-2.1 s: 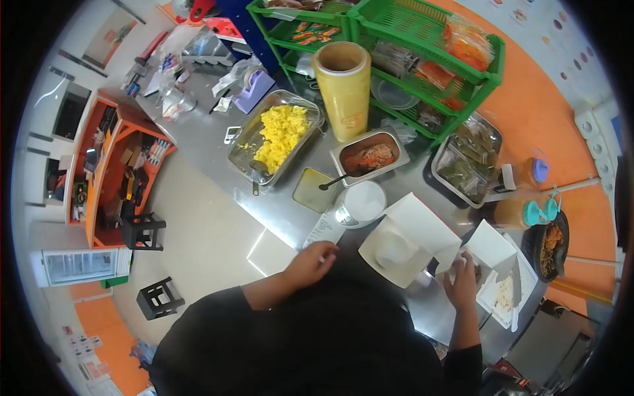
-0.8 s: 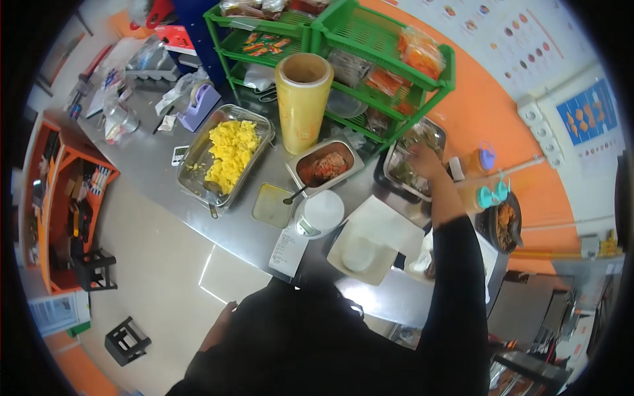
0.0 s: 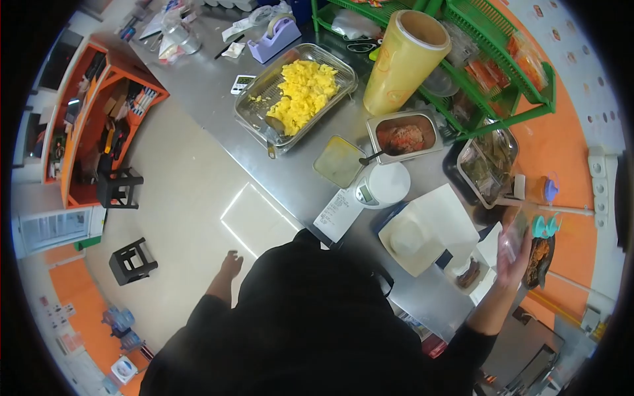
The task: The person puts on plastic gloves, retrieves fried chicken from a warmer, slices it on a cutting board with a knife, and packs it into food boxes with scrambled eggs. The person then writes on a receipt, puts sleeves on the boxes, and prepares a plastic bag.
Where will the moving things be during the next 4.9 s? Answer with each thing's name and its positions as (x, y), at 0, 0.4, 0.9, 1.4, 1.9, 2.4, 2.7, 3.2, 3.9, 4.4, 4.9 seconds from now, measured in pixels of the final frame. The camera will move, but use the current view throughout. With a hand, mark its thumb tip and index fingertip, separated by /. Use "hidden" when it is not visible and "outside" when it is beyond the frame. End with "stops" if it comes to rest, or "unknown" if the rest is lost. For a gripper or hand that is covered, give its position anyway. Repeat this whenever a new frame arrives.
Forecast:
clear packet of green vegetables: (512, 238) (475, 281) (459, 283) (462, 262) (458, 268) hidden hidden hidden hidden hidden hidden
clear packet of green vegetables: hidden hidden hidden hidden hidden hidden hidden (483, 152) (515, 169) (428, 238) (417, 231)
left hand: (241, 255)/(234, 249) (256, 234)/(253, 227) (241, 243)/(237, 240) (245, 249)/(245, 247) (251, 255)/(248, 254) (252, 255)/(252, 253) (250, 257)/(249, 256) (245, 259)/(246, 258) (248, 263)/(246, 263) (254, 245)/(252, 240) (254, 257)/(252, 254)
right hand: (530, 228)/(520, 212) (474, 295)/(477, 282) (467, 286)/(466, 288) (479, 261)/(479, 254) (470, 261)/(470, 252) (454, 258)/(466, 245) (469, 259)/(484, 250) (479, 150)/(481, 141) (529, 179)/(528, 173) (437, 244)/(431, 237) (413, 242)/(416, 231)

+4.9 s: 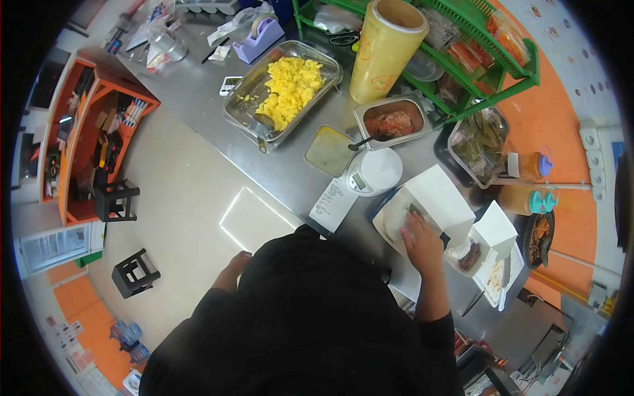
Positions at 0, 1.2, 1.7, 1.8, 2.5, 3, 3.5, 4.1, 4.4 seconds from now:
clear packet of red sauce: hidden outside (428, 18) (452, 164) (422, 222) (421, 220) stops
left hand: (254, 257)/(252, 253) (255, 282)/(255, 283) (242, 254)/(243, 256) (243, 252)/(242, 250) (248, 259)/(248, 259) (251, 269)/(251, 268) (249, 253)/(250, 252) (252, 264)/(250, 266) (252, 262)/(254, 263)
right hand: (410, 226)/(412, 214) outside outside/(431, 0) (464, 135)/(461, 142) (419, 227)/(423, 214) (430, 234)/(443, 224) (413, 235)/(419, 226) (412, 236)/(415, 224) (407, 222)/(412, 212)

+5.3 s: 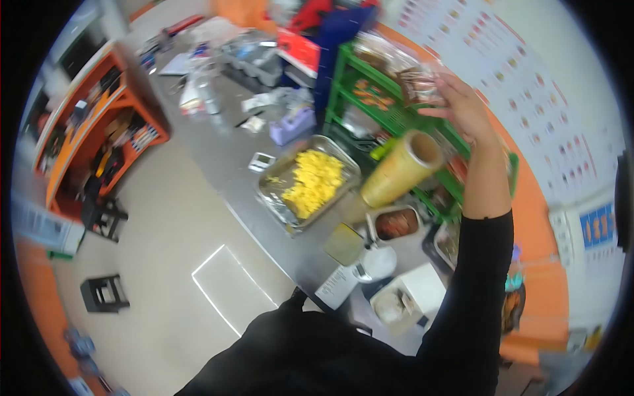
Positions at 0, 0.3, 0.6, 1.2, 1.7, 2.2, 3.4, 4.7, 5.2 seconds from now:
clear packet of red sauce: (417, 86) (471, 304) (454, 323) (443, 323) (449, 329) (444, 321) (447, 331) stops
left hand: (236, 344)/(235, 346) (236, 298)/(237, 303) (255, 275)/(256, 270) (226, 319)/(226, 319) (234, 277)/(234, 276) (246, 276)/(247, 276) (356, 279)/(350, 286) (428, 292)/(440, 260) (454, 365)/(454, 369)
right hand: (439, 77)/(424, 75) (491, 298)/(481, 300) (468, 319)/(463, 315) (439, 323)/(448, 314) (448, 334)/(461, 333) (439, 320)/(453, 316) (360, 385)/(354, 385) (469, 294)/(472, 287) (454, 383)/(464, 377)

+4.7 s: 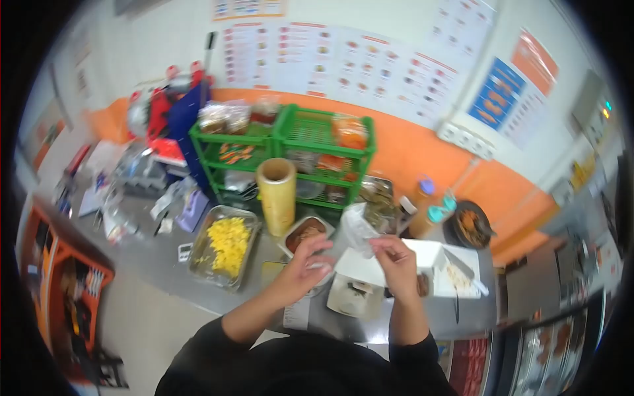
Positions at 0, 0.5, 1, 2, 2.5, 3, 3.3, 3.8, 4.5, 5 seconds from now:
left hand: (329, 268)/(325, 239) (425, 305)/(428, 308) (474, 367)/(476, 373) outside outside (529, 378)/(535, 385) (531, 370)/(539, 378) (526, 387)/outside (529, 381)/(534, 387) (528, 370)/(528, 360)
right hand: (375, 247)/(372, 240) (444, 317)/(449, 307) (494, 376)/(486, 379) outside outside outside outside outside outside outside

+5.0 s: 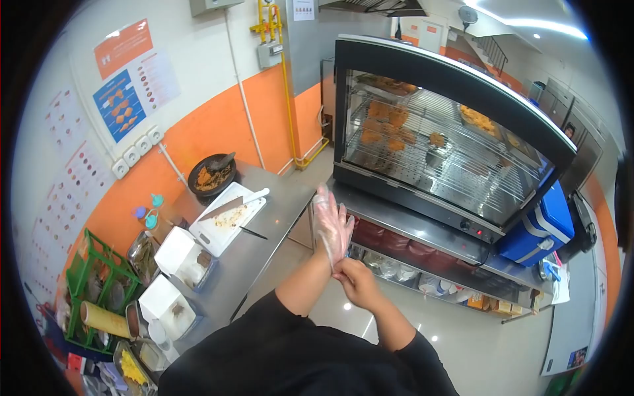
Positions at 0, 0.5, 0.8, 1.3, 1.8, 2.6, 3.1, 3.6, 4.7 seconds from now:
sliding glass warmer door: (389, 129) (389, 129) (389, 129) (421, 132) (475, 142) (475, 142) (475, 142) (475, 142) (469, 155)
metal tray of fried chicken: (388, 87) (388, 87) (388, 87) (388, 87) (387, 93) (385, 104) (387, 103) (388, 99) (391, 89)
fried chicken fillet: hidden hidden hidden hidden hidden (375, 81) (377, 97) (378, 88) (330, 124)
left hand: (313, 198)/(324, 184) (360, 160)/(353, 133) (352, 128)/(343, 114) (379, 137)/(379, 127) (376, 94)/(380, 89) (373, 96)/(370, 86) (361, 113)/(357, 103) (367, 92)/(381, 88) (319, 132)/(320, 121)
right hand: (336, 273)/(338, 270) (352, 182)/(355, 183) (344, 159)/(345, 157) (411, 158)/(412, 155) (415, 157)/(418, 153) (405, 134)/(408, 123) (403, 135)/(407, 124) (405, 124)/(409, 116) (433, 139)/(438, 126)

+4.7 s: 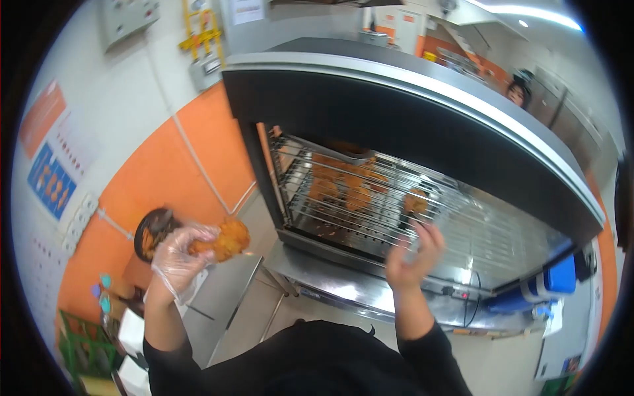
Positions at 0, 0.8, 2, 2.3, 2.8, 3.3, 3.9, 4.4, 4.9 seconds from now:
sliding glass warmer door: (464, 233) (403, 208) (359, 154) stops
fried chicken fillet: (224, 241) (202, 332) (165, 293) (174, 288) stops
white-handled kitchen knife: (180, 275) (180, 275) (180, 275) (177, 272) (179, 286) (174, 284) (179, 290) (180, 287) (178, 283)
left hand: (211, 254)/(208, 240) (201, 338)/(195, 332) (164, 295)/(161, 293) (174, 291)/(172, 290) (140, 268)/(139, 264) (146, 260)/(148, 260) (147, 264)/(148, 266) (152, 265)/(153, 267) (149, 259)/(150, 262)
right hand: (406, 237)/(417, 220) (316, 235)/(339, 214) (188, 303)/(187, 298) (196, 266)/(188, 260) (190, 284)/(184, 278) (180, 284)/(179, 280) (190, 290)/(191, 287) (188, 287)/(189, 283) (187, 284)/(187, 279)

